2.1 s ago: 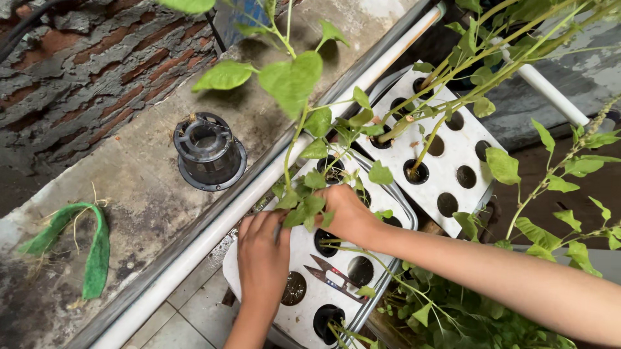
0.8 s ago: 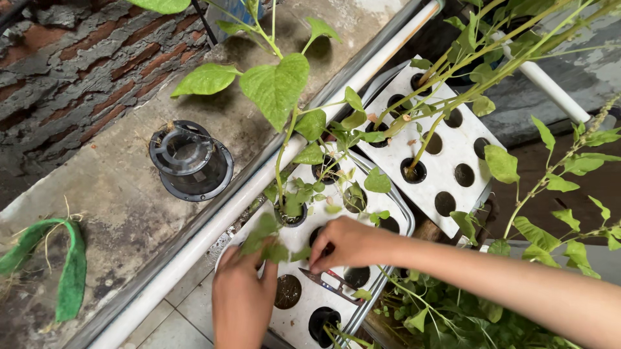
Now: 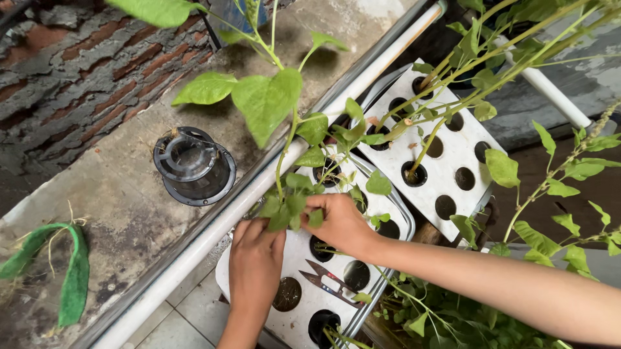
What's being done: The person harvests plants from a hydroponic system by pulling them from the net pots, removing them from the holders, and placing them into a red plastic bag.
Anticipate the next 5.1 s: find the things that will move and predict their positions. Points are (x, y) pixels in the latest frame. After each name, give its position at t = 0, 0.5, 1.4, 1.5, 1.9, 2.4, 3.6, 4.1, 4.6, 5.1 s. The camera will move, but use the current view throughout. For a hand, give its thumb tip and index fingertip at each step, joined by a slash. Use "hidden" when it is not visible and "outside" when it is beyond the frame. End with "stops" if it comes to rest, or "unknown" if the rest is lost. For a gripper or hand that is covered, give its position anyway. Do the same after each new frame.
left hand: (282, 235)/(279, 227) (279, 243)/(277, 236) (295, 223)/(283, 220) (302, 224)/(289, 213) (294, 228)/(288, 227) (264, 260)/(261, 243) (284, 241)/(269, 229) (264, 262)/(255, 236) (274, 247)/(253, 223) (280, 232)/(248, 203)
right hand: (302, 222)/(303, 214) (306, 213)/(311, 205) (308, 217)/(315, 206) (312, 220)/(308, 213) (313, 218)/(317, 213) (310, 215)/(313, 209) (309, 217)/(311, 210) (318, 219)/(316, 219) (312, 222)/(325, 220) (320, 210)/(331, 205)

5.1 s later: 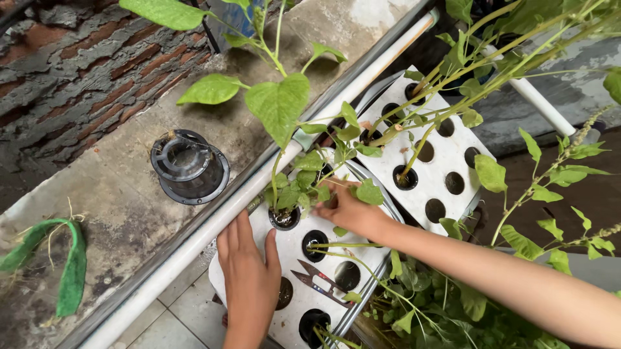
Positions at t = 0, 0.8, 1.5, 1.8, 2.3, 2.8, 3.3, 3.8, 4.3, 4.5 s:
plant with broad heart-shaped leaves: (281, 148) (269, 150) (248, 133) stops
left hand: (273, 233)/(242, 204) (281, 236)/(266, 215) (278, 264)/(248, 242) (289, 281)/(282, 274) (255, 306)/(261, 321) outside/(194, 339) (321, 320)/(320, 300) (323, 267)/(323, 250) (307, 270)/(305, 255) (310, 266)/(309, 251)
right hand: (314, 212)/(324, 207) (319, 230)/(307, 176) (369, 202)/(356, 192) (376, 204)/(366, 192) (439, 241)/(417, 218) outside/(593, 308) outside (365, 218)/(356, 209) (349, 210)/(346, 205) (349, 202)/(346, 201)

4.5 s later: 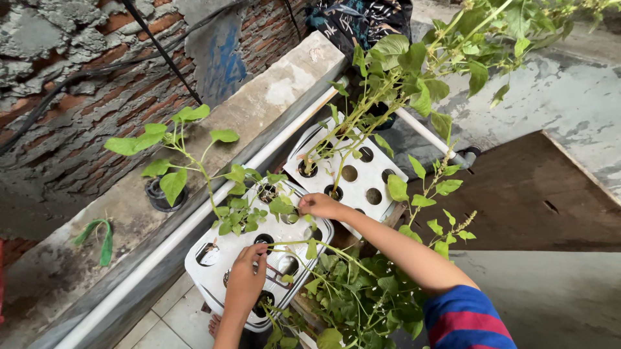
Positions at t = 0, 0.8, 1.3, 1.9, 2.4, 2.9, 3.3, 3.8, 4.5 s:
long-stemmed plant with flower spike: (330, 247) (330, 247) (330, 247) (330, 247) (330, 247) (330, 247) (330, 247) (333, 251) (346, 260)
left hand: (264, 256)/(264, 246) (269, 249)/(270, 240) (286, 224)/(279, 213) (268, 213)/(268, 202) (270, 254)/(278, 241) (246, 278)/(253, 264) (236, 281)/(242, 267) (239, 286)/(242, 275) (284, 287)/(281, 267)
right hand: (302, 211)/(301, 210) (304, 203)/(299, 199) (293, 173)/(289, 177) (311, 199)/(294, 193) (288, 205)/(278, 189) (285, 194)/(277, 178) (301, 212)/(298, 210) (332, 259)/(330, 250) (315, 237)/(301, 226)

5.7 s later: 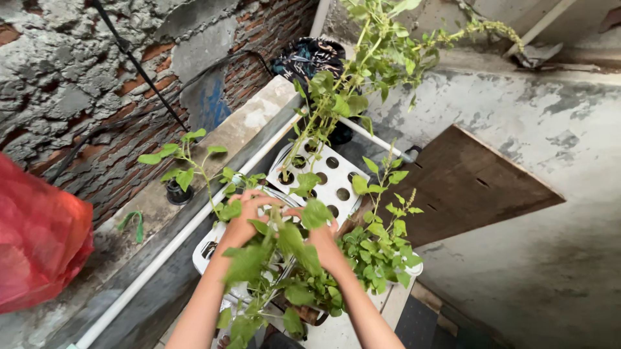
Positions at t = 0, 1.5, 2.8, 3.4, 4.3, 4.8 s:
long-stemmed plant with flower spike: (281, 228) (266, 203) (268, 188) (242, 157) (229, 142) (229, 142)
left hand: (267, 221)/(279, 204) (273, 208)/(278, 200) (279, 196)/(277, 190) (254, 168)/(247, 166) (214, 207)/(191, 193) (218, 240)/(215, 234)
right hand: (278, 243)/(286, 215) (272, 250)/(289, 224) (305, 214)/(310, 200) (292, 240)/(306, 211) (331, 242)/(327, 232) (291, 255)/(288, 242)

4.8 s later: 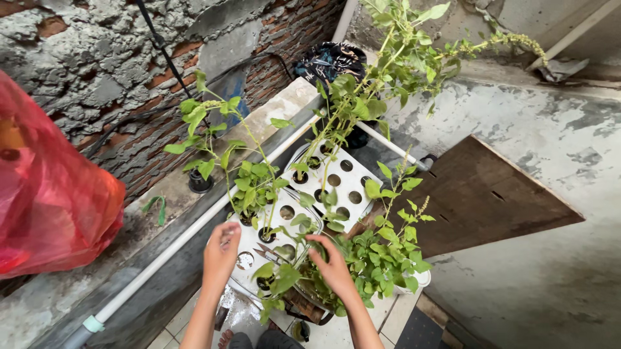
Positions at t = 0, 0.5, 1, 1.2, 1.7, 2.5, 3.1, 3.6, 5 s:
black plastic net pot: (200, 179) (200, 179) (200, 179) (200, 179) (200, 179) (200, 179) (200, 179) (200, 179) (161, 231)
short leafy plant: (281, 279) (281, 279) (280, 291) (253, 303) (288, 294) (257, 270) (247, 281) stops
left hand: (239, 231)/(236, 226) (216, 256)/(235, 253) (242, 272)/(247, 265) (243, 287)/(245, 268) (243, 291)/(247, 269) (254, 291)/(242, 276) (248, 321)/(209, 318) outside (176, 232)/(141, 224)
right hand: (308, 251)/(305, 239) (302, 253)/(298, 239) (311, 254)/(307, 244) (270, 270)/(269, 250) (307, 265)/(305, 241) (272, 259)/(265, 255) (311, 322)/(306, 320) (270, 322)/(265, 310) (183, 214)/(173, 203)

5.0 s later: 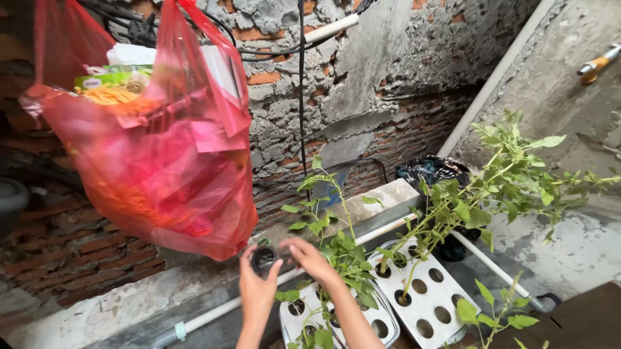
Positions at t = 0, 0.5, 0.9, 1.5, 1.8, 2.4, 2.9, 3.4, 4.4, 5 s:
black plastic net pot: (264, 260) (297, 272) (361, 276) (399, 296) (406, 302) (409, 309) (415, 283) (402, 292) outside outside
left hand: (279, 262)/(256, 247) (320, 284)/(293, 252) (368, 293)/(361, 258) (395, 320)/(375, 266) (398, 320)/(382, 275) (387, 311)/(388, 305) (363, 277)/(368, 275) (380, 302)/(368, 272) outside outside
right hand: (284, 251)/(280, 240) (301, 247)/(300, 241) (392, 276)/(392, 269) (410, 299)/(412, 290) (401, 305)/(404, 294) (406, 313)/(405, 300) (413, 299)/(417, 284) (401, 312)/(407, 295) outside outside

